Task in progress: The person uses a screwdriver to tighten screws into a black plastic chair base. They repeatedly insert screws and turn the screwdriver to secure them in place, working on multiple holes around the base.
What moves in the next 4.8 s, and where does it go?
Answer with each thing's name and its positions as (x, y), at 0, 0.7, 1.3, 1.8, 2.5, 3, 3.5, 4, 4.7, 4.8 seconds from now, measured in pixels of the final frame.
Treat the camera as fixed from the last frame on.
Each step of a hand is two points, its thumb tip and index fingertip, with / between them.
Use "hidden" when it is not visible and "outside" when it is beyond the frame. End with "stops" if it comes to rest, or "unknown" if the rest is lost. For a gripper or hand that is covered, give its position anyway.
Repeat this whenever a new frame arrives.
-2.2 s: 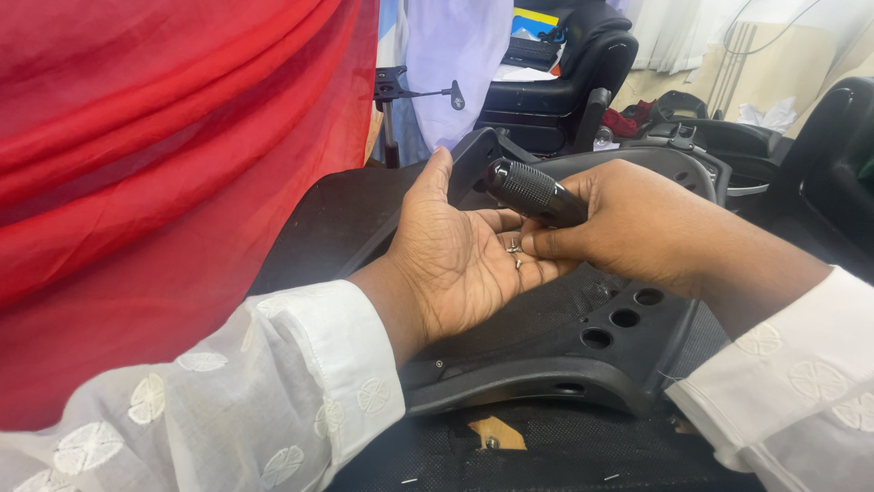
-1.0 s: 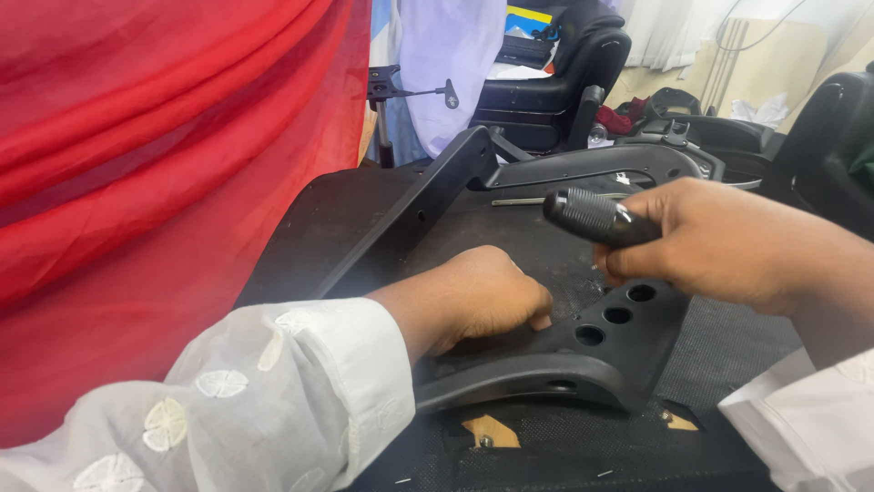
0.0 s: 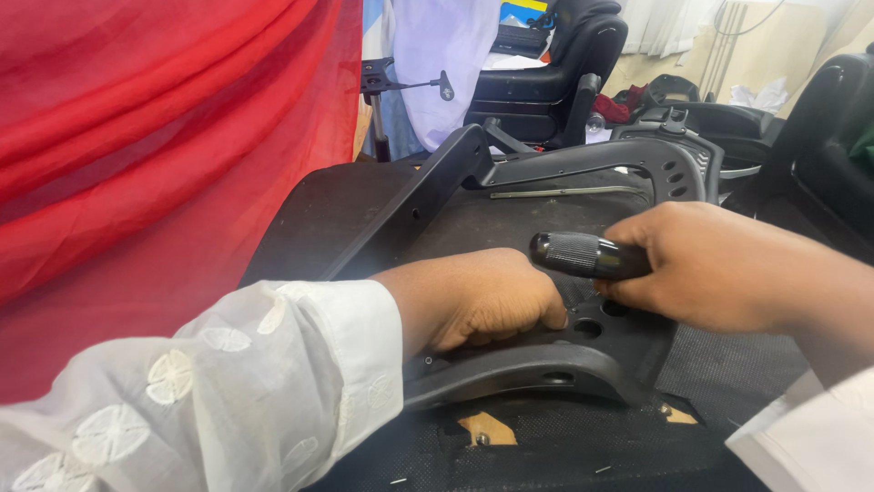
black-handled screwdriver: (608, 258) (587, 254) (572, 254) (575, 260) (555, 258) (552, 261) (572, 267) stops
black plastic chair frame with holes: (634, 325) (643, 317) (641, 319) (645, 323) (639, 328) (636, 327) (642, 341) (642, 346) (631, 358) (629, 356)
small silver screw: (600, 290) (593, 295) (581, 298) (580, 322) (566, 322) hidden hidden hidden hidden hidden
left hand: (564, 323)/(551, 333) (565, 337)/(539, 336) (565, 345)/(558, 343) (571, 347)/(575, 345) (561, 340)/(562, 344) (562, 340)/(566, 346) (564, 337)/(559, 334) stops
right hand: (616, 300)/(613, 295) (599, 299)/(612, 299) (589, 304)/(596, 306) (578, 318)/(602, 312) (582, 330)/(584, 314) (575, 323)/(575, 311) (579, 315)/(602, 309) (576, 319)/(598, 310) (572, 318)/(593, 308) (572, 317)/(586, 305)

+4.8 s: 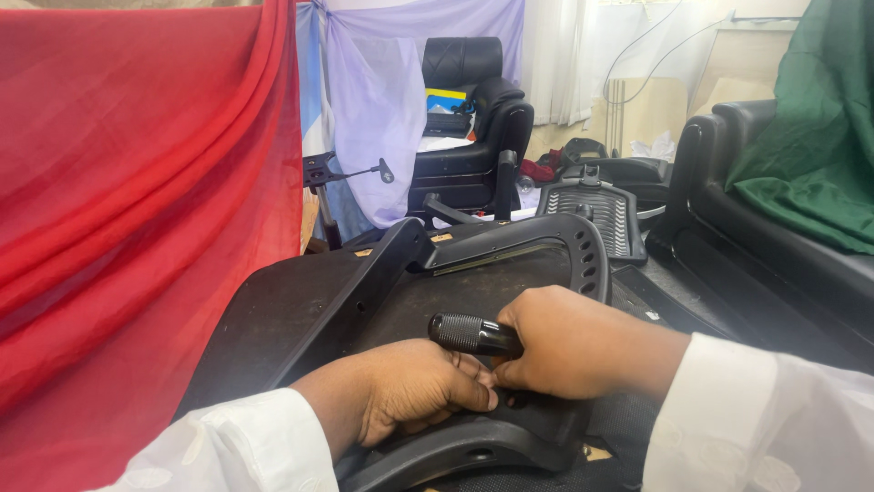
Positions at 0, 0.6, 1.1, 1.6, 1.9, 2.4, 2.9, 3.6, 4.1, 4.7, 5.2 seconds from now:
black-handled screwdriver: (492, 338) (493, 340) (529, 197) (505, 226) (503, 232) (509, 229) (481, 235) (455, 251) (476, 228) (461, 244) (455, 253)
black plastic chair frame with holes: (553, 413) (554, 420) (564, 368) (563, 366) (563, 366) (565, 366) (570, 365) (564, 388) (559, 408) (560, 418) (561, 422)
left hand: (494, 404)/(494, 401) (497, 404)/(493, 403) (496, 402)/(505, 406) (499, 408)/(503, 404) (501, 408)/(506, 407) (505, 404)/(509, 405) (510, 394)/(515, 409) (530, 389)/(508, 414) (525, 380)/(506, 412) (526, 385)/(507, 417) (525, 388)/(517, 407)
right hand: (498, 383)/(512, 367) (498, 384)/(528, 368) (541, 204)/(514, 204) (504, 234)/(480, 201) (503, 241)/(482, 210) (472, 267)/(482, 238) (474, 273)/(452, 236) (424, 302)/(446, 211) (465, 245)/(438, 247) (480, 259)/(435, 258) (452, 284)/(436, 260)

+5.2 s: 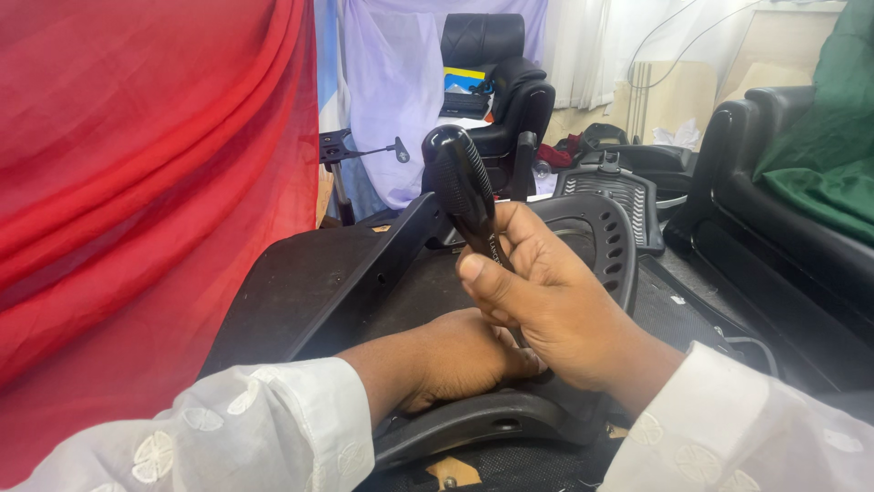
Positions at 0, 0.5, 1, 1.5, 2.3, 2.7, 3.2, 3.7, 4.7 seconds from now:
black-handled screwdriver: (477, 225) (447, 235) (498, 223) (480, 223) (472, 230) (466, 253) (468, 253) (472, 260) (496, 231)
left hand: (541, 364)/(531, 383) (548, 364)/(554, 370) (545, 368)/(521, 392) (543, 369)/(524, 390) (546, 370)/(528, 395) (549, 371)/(543, 377) (539, 375)/(538, 381) (539, 377)/(532, 385) (540, 380)/(521, 394)
right hand: (472, 257)/(456, 233) (453, 264)/(443, 244) (490, 257)/(483, 242) (493, 247)/(462, 246) (488, 252)/(458, 241) (458, 294)/(464, 273) (485, 274)/(445, 267) (496, 262)/(442, 264) (498, 262)/(478, 262)

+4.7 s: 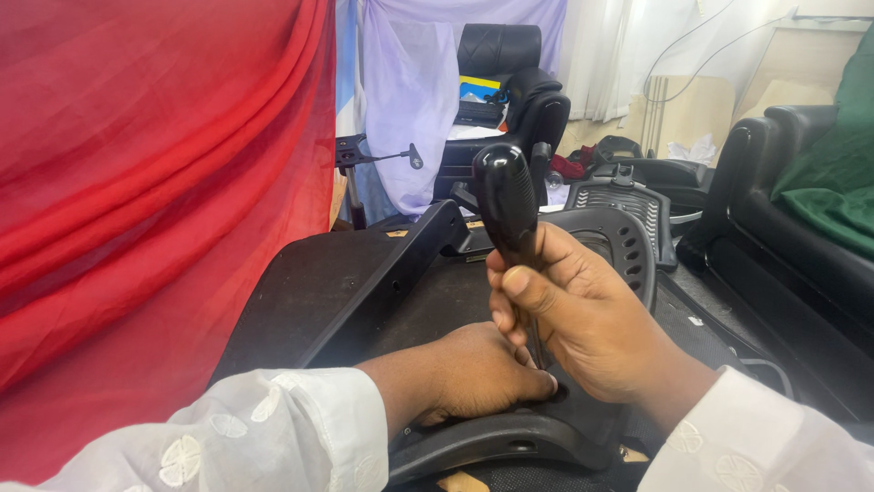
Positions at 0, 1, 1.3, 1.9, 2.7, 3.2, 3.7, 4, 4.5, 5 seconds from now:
black-handled screwdriver: (516, 239) (480, 255) (484, 258) (477, 251) (512, 256) (602, 167) (619, 255) (626, 252) (608, 274) (629, 279)
black plastic chair frame with holes: (594, 410) (590, 430) (606, 383) (616, 354) (610, 363) (618, 336) (605, 346) (601, 352) (525, 373) (525, 372)
left hand: (555, 390)/(535, 403) (566, 388)/(566, 396) (563, 380)/(538, 404) (564, 383)/(537, 405) (560, 391)/(540, 400) (555, 386)/(539, 392) (554, 354)/(506, 372) (493, 451)/(505, 398) (322, 438)/(345, 402) (490, 235)/(511, 278)
right hand: (517, 271)/(497, 270) (487, 290)/(463, 284) (495, 299)/(489, 168) (460, 262)/(427, 164) (492, 286)/(444, 180) (603, 177)/(658, 25) (619, 232)/(645, 218) (612, 246)/(654, 227) (609, 254)/(645, 243) (613, 264)/(663, 251)

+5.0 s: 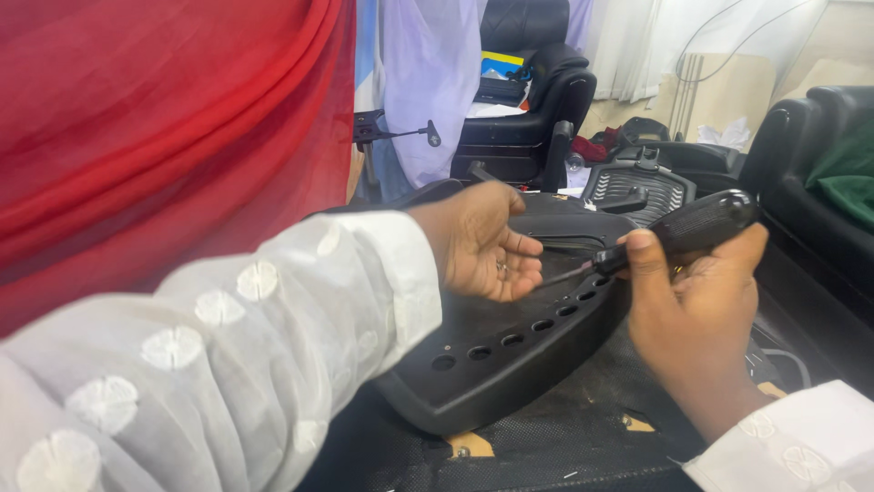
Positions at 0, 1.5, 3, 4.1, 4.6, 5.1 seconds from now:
black-handled screwdriver: (655, 243) (589, 238) (550, 261) (572, 276) (578, 295) (577, 279)
black plastic chair frame with holes: (549, 339) (576, 330) (569, 333) stops
left hand: (519, 207)/(537, 250) (561, 296)/(544, 312) (554, 309)/(548, 313) (560, 308)/(557, 316) stops
right hand: (640, 229)/(691, 217) (576, 277)/(595, 283) (555, 300)/(566, 295) (580, 311)/(588, 303) (612, 319)/(604, 311) (598, 314)/(594, 299)

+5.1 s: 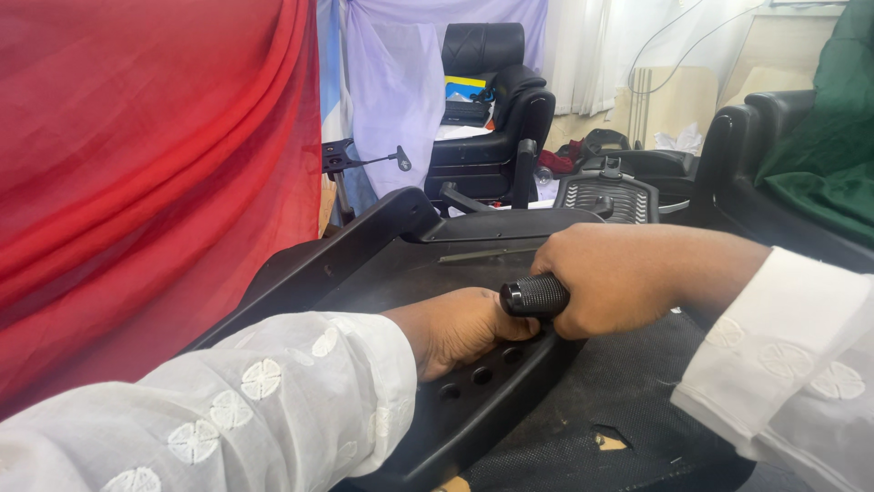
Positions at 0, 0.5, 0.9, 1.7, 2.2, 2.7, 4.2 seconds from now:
black-handled screwdriver: (544, 295) (548, 300) (552, 300) (614, 118) (552, 160) (548, 172) (533, 171)
black plastic chair frame with holes: (544, 353) (538, 348) (539, 352) (555, 334) stops
right hand: (566, 329)/(561, 313) (571, 336)/(557, 320) (573, 340)/(562, 324) (618, 64)/(607, 20) (536, 133)/(537, 104) (525, 152)/(530, 99) (519, 196)/(535, 42)

